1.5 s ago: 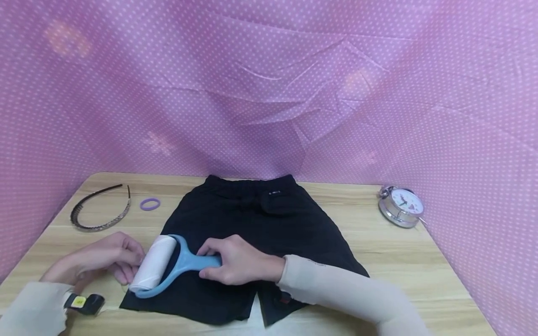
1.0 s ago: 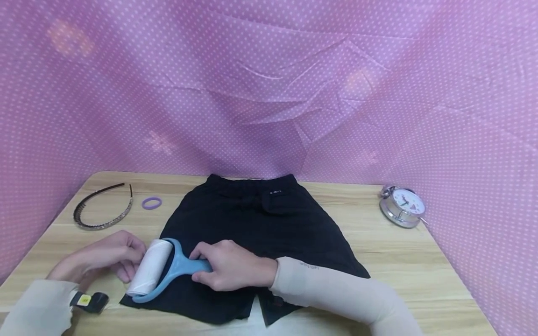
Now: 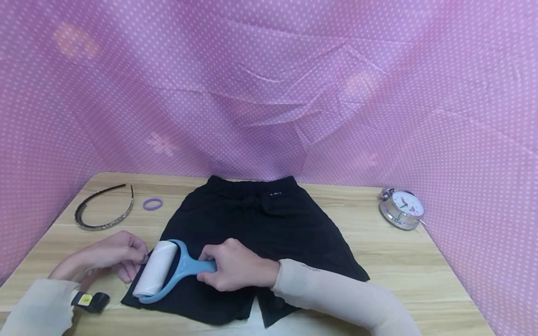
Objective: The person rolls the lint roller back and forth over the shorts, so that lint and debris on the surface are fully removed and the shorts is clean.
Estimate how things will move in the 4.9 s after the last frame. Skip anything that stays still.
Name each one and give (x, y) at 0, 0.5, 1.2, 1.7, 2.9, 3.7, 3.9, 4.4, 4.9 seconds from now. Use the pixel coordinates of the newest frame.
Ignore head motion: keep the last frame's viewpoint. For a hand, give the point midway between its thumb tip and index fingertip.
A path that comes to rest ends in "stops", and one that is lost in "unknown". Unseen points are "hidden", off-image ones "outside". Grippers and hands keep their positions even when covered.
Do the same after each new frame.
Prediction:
blue-handled lint roller: (171, 270) (177, 269) (188, 271) (199, 271) (219, 273) (226, 274) (229, 274) (240, 275) (253, 274)
right hand: (197, 270) (203, 270) (213, 272) (223, 273) (244, 275) (250, 275) (253, 274) (263, 274) (277, 273)

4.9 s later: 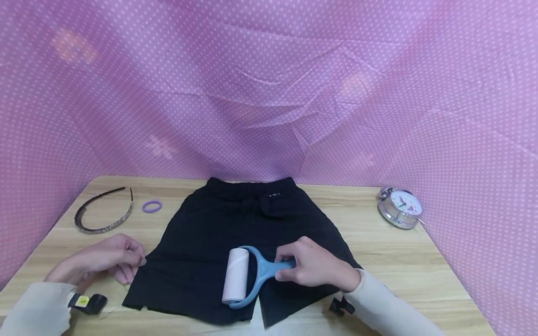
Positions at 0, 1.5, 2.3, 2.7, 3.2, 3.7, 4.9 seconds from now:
blue-handled lint roller: (252, 274) (279, 272) (290, 270) (303, 268) (311, 267) (319, 265) (349, 264)
right hand: (276, 273) (300, 269) (310, 265) (322, 264) (330, 263) (337, 263) (366, 266)

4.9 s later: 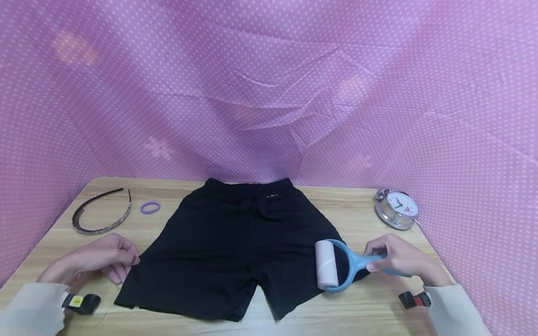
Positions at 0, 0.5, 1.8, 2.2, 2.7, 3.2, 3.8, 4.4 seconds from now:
blue-handled lint roller: (346, 264) (364, 267) (393, 273) (401, 277) (407, 279) (399, 251) (365, 194) (346, 196)
left hand: (133, 262) (133, 262) (133, 262) (133, 262) (140, 253) (142, 246) stops
right hand: (363, 266) (382, 269) (413, 279) (421, 284) (427, 286) (419, 260) (375, 206) (352, 205)

